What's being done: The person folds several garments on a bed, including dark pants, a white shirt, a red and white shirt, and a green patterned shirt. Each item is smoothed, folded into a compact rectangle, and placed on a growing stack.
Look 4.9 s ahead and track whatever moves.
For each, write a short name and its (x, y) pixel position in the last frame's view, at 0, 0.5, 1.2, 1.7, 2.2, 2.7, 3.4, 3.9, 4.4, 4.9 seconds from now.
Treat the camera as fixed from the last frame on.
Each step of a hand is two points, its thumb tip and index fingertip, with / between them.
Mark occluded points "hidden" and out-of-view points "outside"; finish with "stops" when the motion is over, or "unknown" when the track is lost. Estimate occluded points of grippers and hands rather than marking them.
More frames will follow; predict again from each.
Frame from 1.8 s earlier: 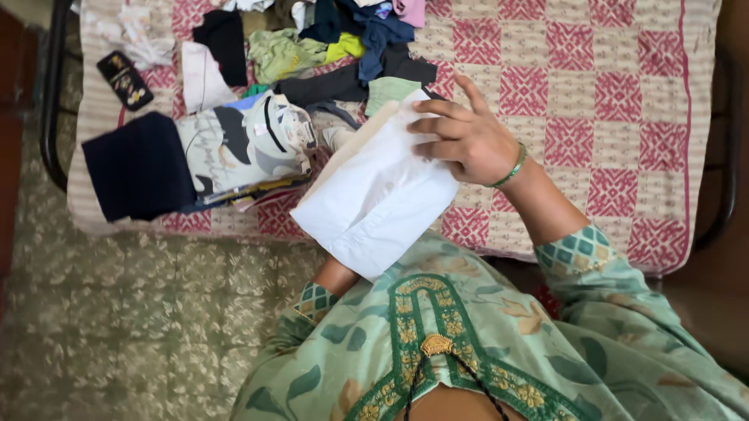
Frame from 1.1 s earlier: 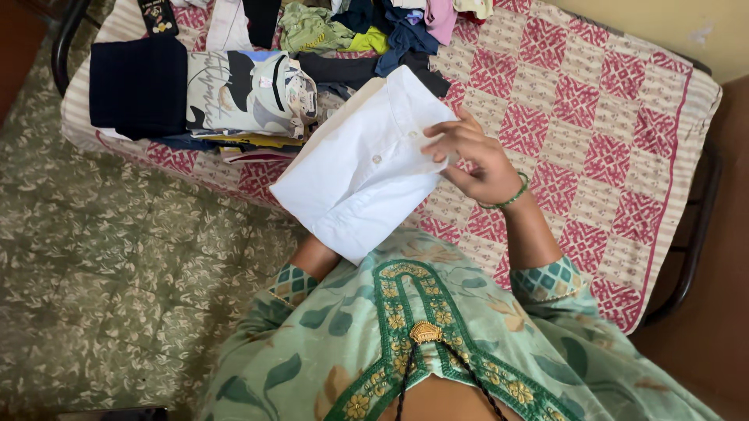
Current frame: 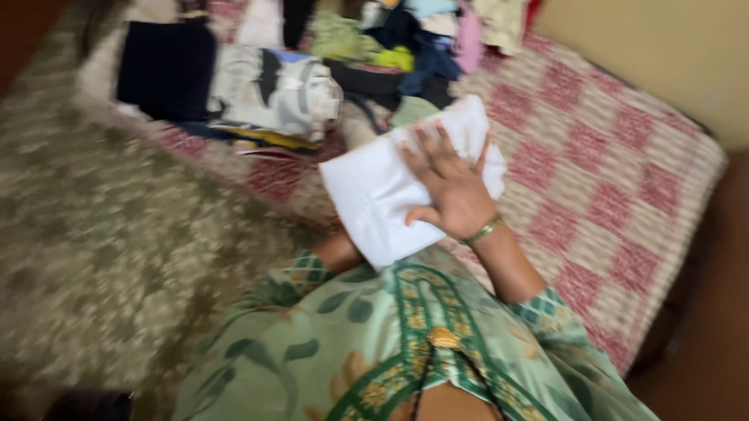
folded white button shirt: (404, 185) (333, 206) (254, 217) (133, 200) outside outside (5, 38) outside stops
white T-shirt with red sleeves: (260, 23) (260, 23) (260, 23) (260, 23) (260, 23) (260, 23) (260, 23) (260, 23) outside outside
left hand: (352, 173)/(378, 172) (319, 183)/(347, 174) (251, 195)/(289, 183) (177, 189)/(225, 172) outside outside (66, 70)/(15, 16) outside outside outside
right hand: (398, 223)/(401, 143) (332, 232)/(316, 170) (306, 123)/(285, 129) (177, 95)/(179, 61) outside outside (88, 58)/(93, 39) outside outside outside

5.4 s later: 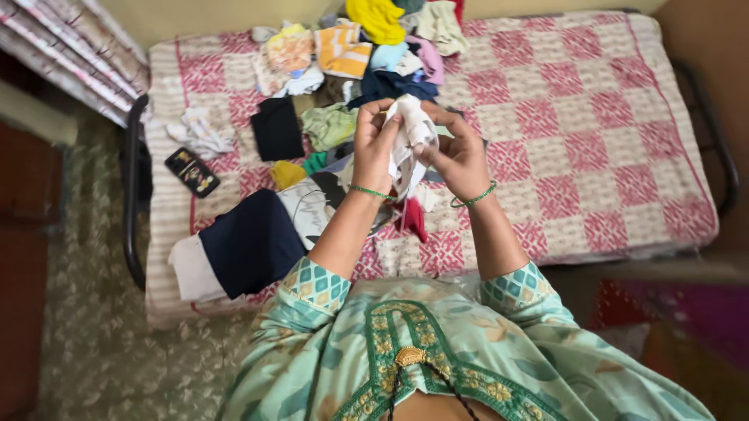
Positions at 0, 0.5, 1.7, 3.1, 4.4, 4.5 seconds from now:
white T-shirt with red sleeves: (407, 150) (446, 156) (491, 191) (448, 187) (516, 193) (521, 195)
left hand: (395, 116)/(391, 106) (475, 135)/(471, 126) (494, 158)/(493, 152) (506, 128)/(516, 115) (554, 146)/(550, 138) (568, 154)/(561, 144)
right hand: (417, 153)/(424, 118) (511, 127)/(508, 113) (538, 144)/(538, 143) (498, 170)/(502, 179) (505, 166)/(487, 159) (508, 175)/(490, 167)

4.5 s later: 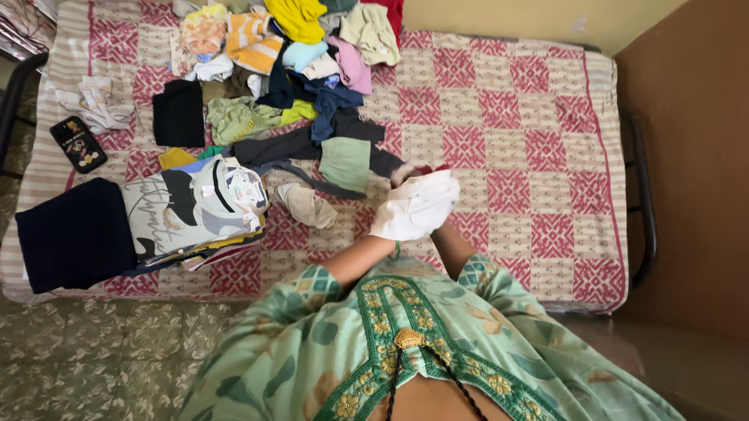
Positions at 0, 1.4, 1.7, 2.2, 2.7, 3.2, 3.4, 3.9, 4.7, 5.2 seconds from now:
white T-shirt with red sleeves: (417, 203) (381, 143) (391, 153) (418, 170) (381, 186) (378, 162) (374, 167) (371, 186) (381, 195) (389, 244)
left hand: (431, 165)/(435, 156) (253, 118)/(240, 118) (251, 117)/(232, 110) (417, 156)/(406, 124) (382, 115)/(379, 114) (387, 103)/(386, 101) (384, 104)/(383, 103) (304, 117)/(301, 119) (316, 194)/(308, 182) (309, 181)/(302, 171)
right hand: (382, 175)/(371, 165) (518, 135)/(509, 130) (548, 135)/(559, 134) (421, 133)/(432, 127) (434, 178)/(441, 164) (391, 178)/(403, 164) (396, 178)/(399, 171) (463, 173)/(466, 166) (493, 204)/(496, 199) (480, 221)/(487, 217)

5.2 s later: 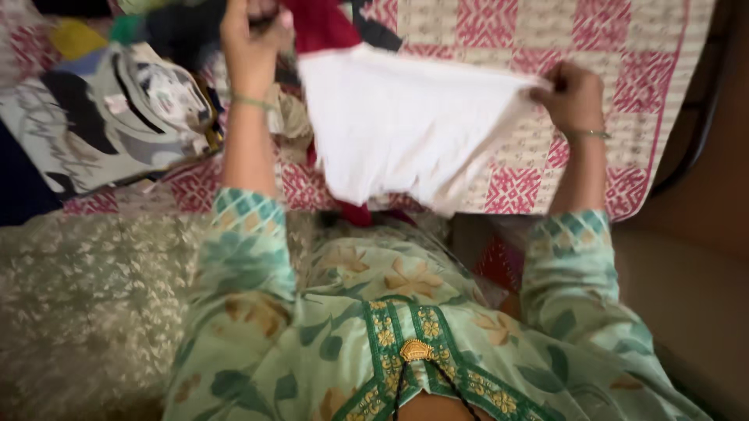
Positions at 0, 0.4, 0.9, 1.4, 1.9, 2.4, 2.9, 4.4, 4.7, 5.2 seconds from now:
white T-shirt with red sleeves: (404, 123) (392, 99) (390, 103) (384, 105) (389, 105) (387, 104) (386, 94) (393, 92) (397, 101) (394, 99)
left hand: (288, 15)/outside (336, 159)/(316, 163) (315, 179)/(303, 166) (290, 177)/(280, 167) (312, 145)/(296, 135) (303, 97)/(302, 85) (310, 68)/(298, 58) (373, 83)/(388, 48) (338, 57)/(325, 22) (332, 119)/(311, 96)
right hand: (532, 94)/(543, 88) (447, 155)/(454, 155) (430, 161)/(447, 150) (472, 147)/(478, 148) (454, 184)/(460, 175) (445, 137)/(444, 120) (417, 135)/(429, 98) (381, 105)/(377, 84) (459, 66)/(484, 43) (464, 133)/(486, 116)

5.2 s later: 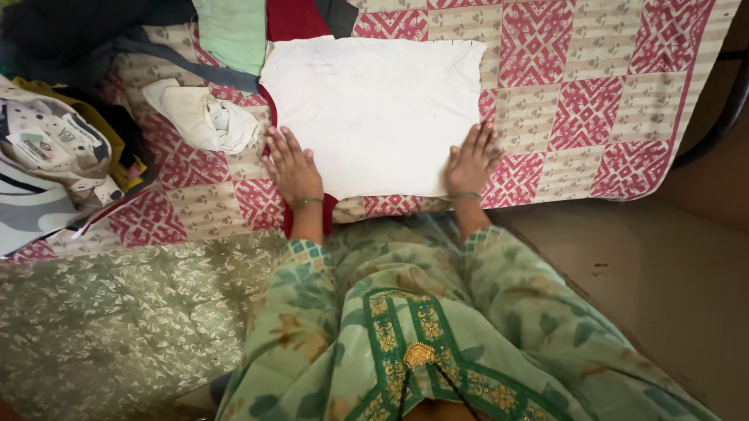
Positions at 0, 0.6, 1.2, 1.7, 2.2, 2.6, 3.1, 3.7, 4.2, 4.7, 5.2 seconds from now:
white T-shirt with red sleeves: (374, 117) (371, 119) (359, 107) (356, 100) (366, 95) (369, 100) (365, 102) (360, 103) (356, 109) (350, 111) (356, 121)
left hand: (309, 146)/(283, 125) (303, 203)/(269, 189) (263, 151)/(255, 141) (270, 118)/(265, 108) (284, 161)/(264, 159) (278, 153)/(276, 153) (273, 156)/(249, 147) (328, 168)/(310, 135) (307, 176)/(285, 146) (305, 182)/(293, 155) (315, 190)/(318, 169)
right hand: (455, 145)/(478, 125) (440, 209)/(438, 181) (457, 134)/(460, 132) (441, 131)/(460, 100) (435, 156)/(452, 160) (460, 152)/(464, 151) (472, 147)/(471, 141) (400, 172)/(402, 144) (319, 103)/(328, 85) (312, 153)/(306, 150) (344, 104)/(328, 96)

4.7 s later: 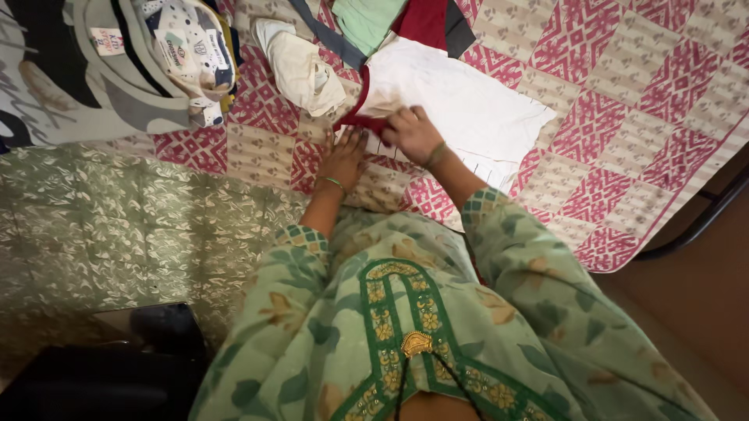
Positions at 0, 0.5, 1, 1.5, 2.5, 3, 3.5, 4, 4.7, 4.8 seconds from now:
white T-shirt with red sleeves: (442, 115) (447, 127) (446, 127) (446, 130) (454, 125) (451, 121) (461, 123) (458, 128) (473, 116) (468, 116)
left hand: (365, 163)/(364, 133) (377, 175)/(388, 156) (411, 176)/(397, 157) (364, 121)/(364, 106) (371, 55)/(367, 70) (376, 60)/(364, 44) (439, 119)/(442, 78) (424, 118)/(419, 75) (400, 116)/(385, 98) (392, 117)/(376, 99)
right hand: (393, 140)/(388, 135) (442, 106)/(432, 93) (421, 55)/(441, 28) (484, 123)/(479, 99) (534, 139)/(532, 135) (536, 144)/(532, 136) (482, 132)/(499, 105) (542, 131)/(546, 133) (460, 146)/(479, 123) (427, 142)/(433, 121)

